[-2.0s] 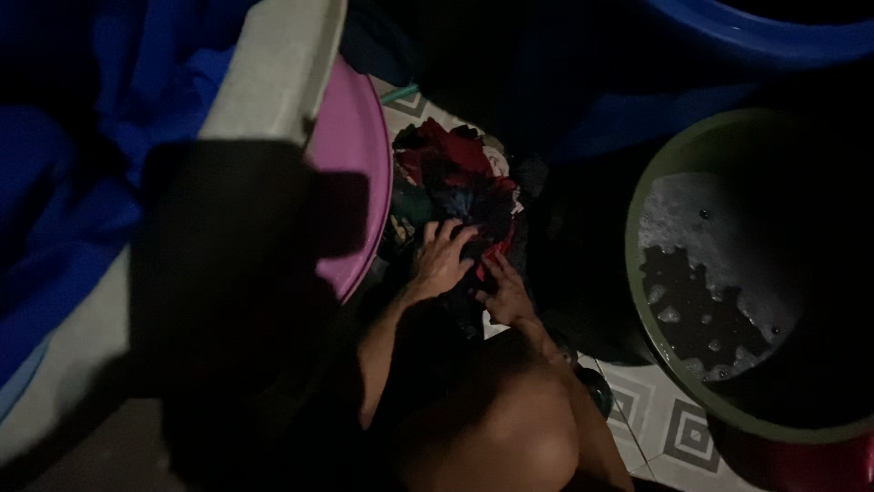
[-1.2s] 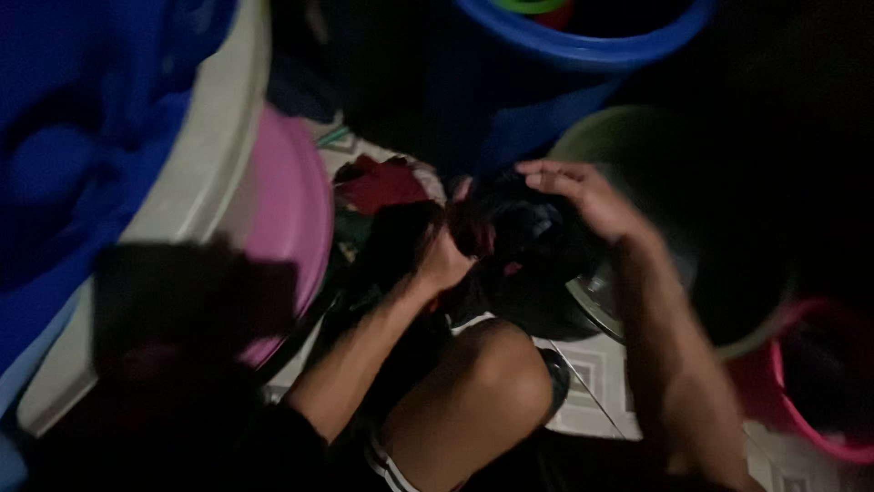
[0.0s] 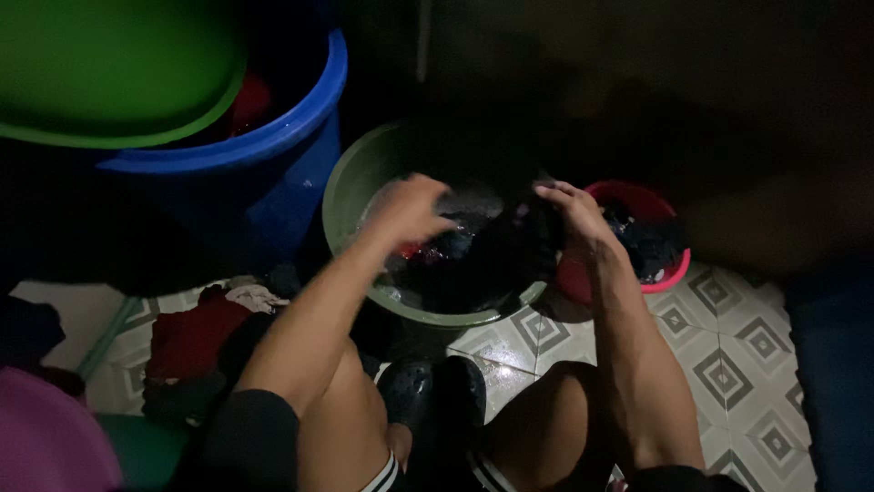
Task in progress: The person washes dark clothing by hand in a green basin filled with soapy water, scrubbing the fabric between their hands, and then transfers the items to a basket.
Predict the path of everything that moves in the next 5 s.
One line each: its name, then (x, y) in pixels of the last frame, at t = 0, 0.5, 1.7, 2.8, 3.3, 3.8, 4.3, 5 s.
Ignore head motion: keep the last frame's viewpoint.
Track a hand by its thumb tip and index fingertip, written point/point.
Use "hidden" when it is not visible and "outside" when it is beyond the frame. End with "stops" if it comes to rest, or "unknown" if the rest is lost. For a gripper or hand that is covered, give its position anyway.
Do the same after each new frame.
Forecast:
black and red garment: (485, 243) (452, 240) (404, 248) (480, 260) (452, 260) (428, 284) (439, 284) (454, 187)
left hand: (456, 225)/(447, 192) (453, 180)/(441, 195) (387, 174)/(379, 164) (452, 301)/(422, 274) (404, 250)/(403, 224) (402, 311)/(399, 272) (399, 296)/(386, 268) (381, 134)/(388, 103)
right hand: (541, 189)/(532, 189) (490, 208)/(495, 200) (426, 260)/(425, 263) (536, 206)/(551, 222) (484, 259)/(496, 224) (444, 291)/(456, 285) (469, 272)/(470, 259) (525, 125)/(530, 100)

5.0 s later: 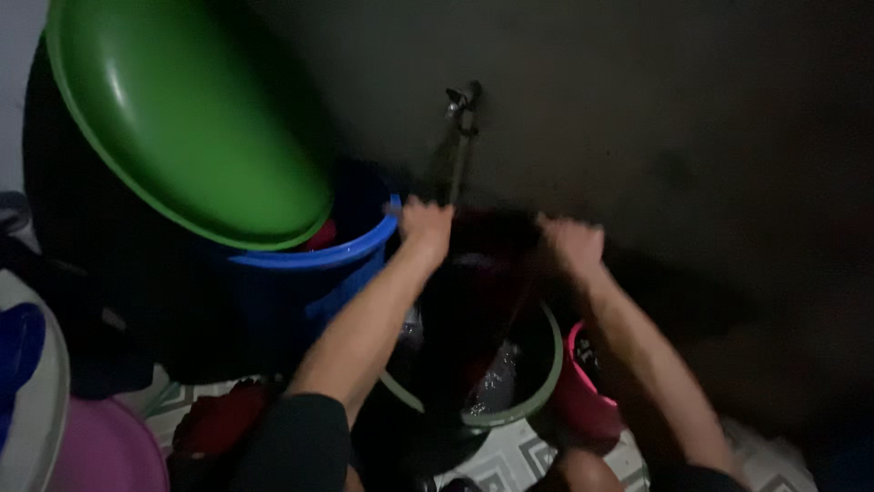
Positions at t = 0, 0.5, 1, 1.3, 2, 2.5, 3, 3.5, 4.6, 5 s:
black and red garment: (485, 280) (494, 220) (454, 369) (449, 383) (464, 344) (472, 251) (466, 246) (473, 330) (466, 339) (455, 349)
left hand: (437, 233)/(444, 214) (441, 196)/(451, 142) (423, 388)/(422, 351) (421, 388)/(420, 366) (411, 335)/(428, 307) (419, 199)/(426, 168) (430, 214)/(420, 176) (439, 298)/(436, 284) (453, 339)/(464, 342) (454, 358)/(454, 362)
right hand: (542, 241)/(546, 224) (562, 182)/(562, 144) (482, 386)/(482, 349) (470, 389)/(480, 390) (513, 331)/(496, 309) (556, 190)/(540, 171) (519, 222)/(534, 182) (512, 323)/(514, 321) (484, 328)/(481, 344) (460, 360)/(467, 363)

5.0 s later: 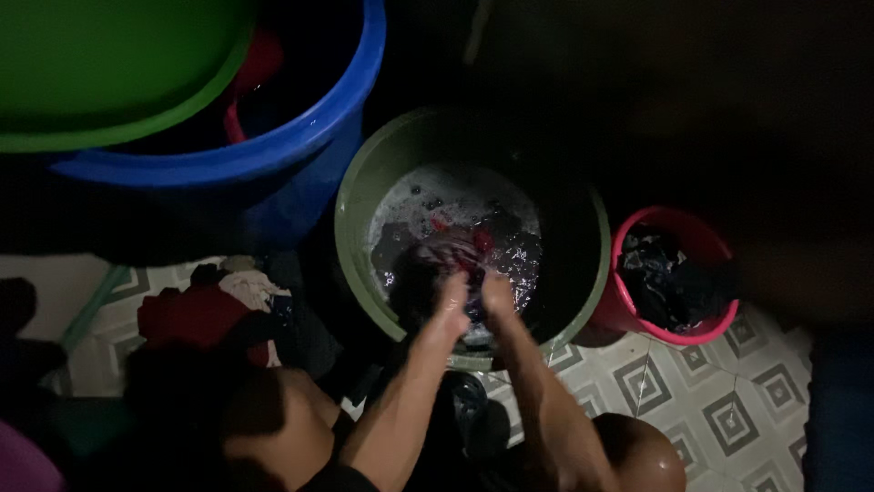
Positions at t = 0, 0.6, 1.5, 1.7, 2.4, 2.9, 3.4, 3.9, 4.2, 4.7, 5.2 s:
black and red garment: (462, 260) (465, 259) (463, 275) (474, 274) (466, 271) (476, 267) (465, 276) (453, 288) (460, 276) (458, 283) (470, 266)
left hand: (461, 269)/(460, 269) (459, 250)/(474, 261) (467, 250)/(478, 249) (463, 262)/(461, 258) (466, 248)/(484, 253) (469, 268)/(478, 264) (452, 265)/(436, 256) (448, 262)/(462, 267) (450, 261)/(449, 261) (444, 242)/(461, 244) (457, 248)/(473, 252)
right hand: (467, 278)/(475, 281) (475, 292)/(483, 283) (459, 302)/(466, 296) (481, 257)/(487, 264) (461, 292)/(464, 280) (490, 255)/(488, 240) (469, 252)/(473, 264) (449, 307)/(461, 284) (467, 262)/(474, 252) (454, 305)/(450, 276) (482, 238)/(471, 238)

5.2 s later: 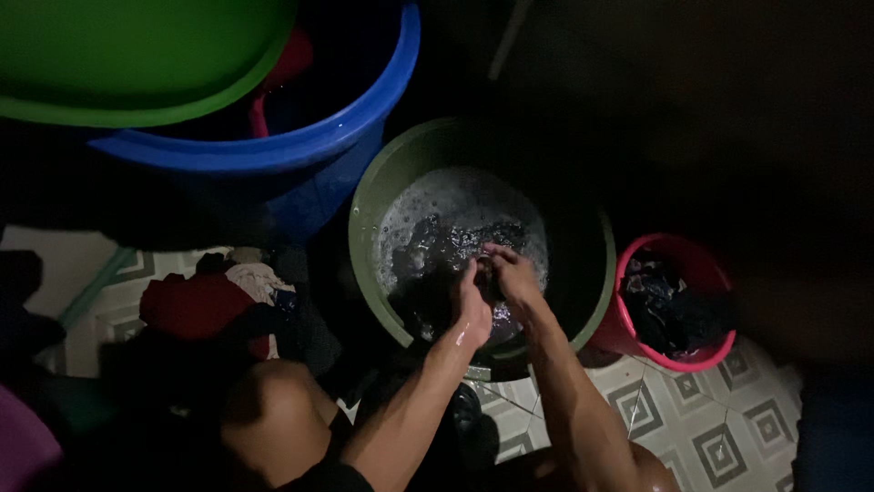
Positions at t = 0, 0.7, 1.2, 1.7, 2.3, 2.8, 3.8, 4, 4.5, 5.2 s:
black and red garment: (478, 280) (481, 263) (472, 296) (471, 284) (481, 274) (463, 293) (469, 272) (477, 285) stops
left hand: (467, 261)/(482, 267) (496, 282)/(488, 269) (466, 272)/(458, 265) (465, 270)/(482, 278) (469, 262)/(476, 265) (453, 252)/(471, 262) (497, 296)/(493, 288) (464, 265)/(483, 278) (485, 282)/(473, 270) (465, 267)/(469, 266)
right hand: (494, 253)/(482, 253) (498, 258)/(492, 252) (478, 276)/(488, 295) (487, 286)/(484, 269) (481, 284)/(494, 254) (456, 287)/(468, 288) (500, 266)/(487, 263) (495, 283)/(488, 276) (489, 267)/(491, 271) (485, 272)/(484, 272)

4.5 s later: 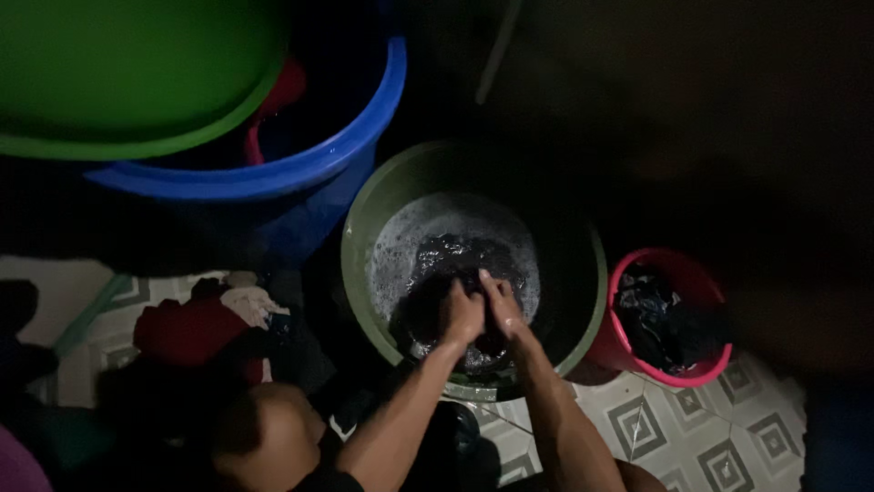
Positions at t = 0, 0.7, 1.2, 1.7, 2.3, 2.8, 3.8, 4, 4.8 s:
left hand: (482, 289)/(470, 278) (462, 275)/(466, 274) (451, 260)/(464, 269) (458, 284)/(476, 290) (482, 289)/(466, 268) (453, 276)/(460, 279) (467, 286)/(469, 285) (480, 283)/(491, 292) (478, 288)/(480, 289)
right hand: (485, 274)/(487, 279) (480, 279)/(481, 279) (456, 317)/(463, 305) (458, 285)/(473, 285) (479, 268)/(488, 273) (456, 294)/(462, 298) (488, 274)/(496, 284) (496, 275)/(501, 274) (488, 280)/(486, 274)

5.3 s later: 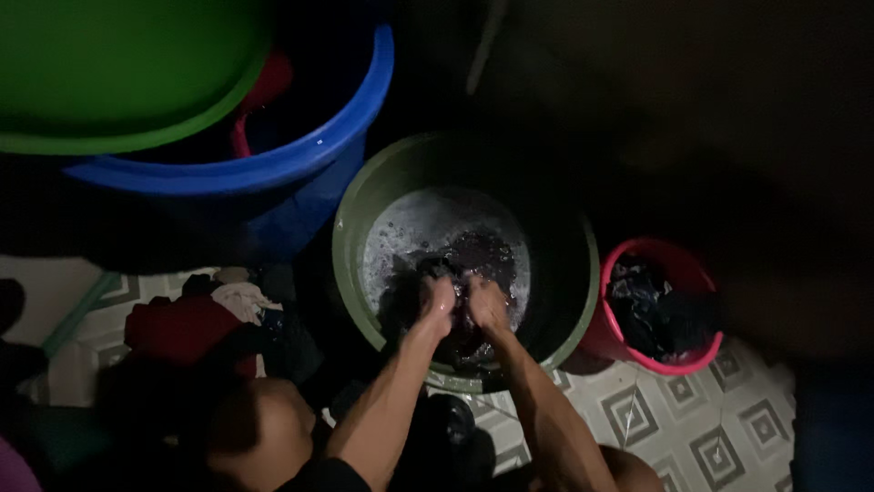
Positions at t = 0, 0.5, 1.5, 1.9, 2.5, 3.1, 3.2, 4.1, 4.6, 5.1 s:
black and red garment: (459, 291) (450, 292) (454, 291) (463, 274) (462, 288) (452, 298) (453, 296) (461, 289) (461, 286) (463, 281)
left hand: (449, 276)/(442, 275) (435, 257)/(457, 265) (449, 267)/(471, 278) (474, 285)/(462, 274) (462, 268)/(465, 275) (440, 249)/(462, 259) (443, 246)/(465, 256) (461, 302)/(453, 276) (462, 276)/(471, 277) (466, 277)/(457, 283)
right hand: (470, 272)/(467, 281) (463, 310)/(461, 283) (451, 327)/(451, 322) (478, 260)/(467, 270) (460, 277)/(457, 279) (455, 306)/(458, 287) (442, 315)/(454, 297) (460, 284)/(462, 294) (474, 273)/(471, 259) (478, 262)/(477, 271)

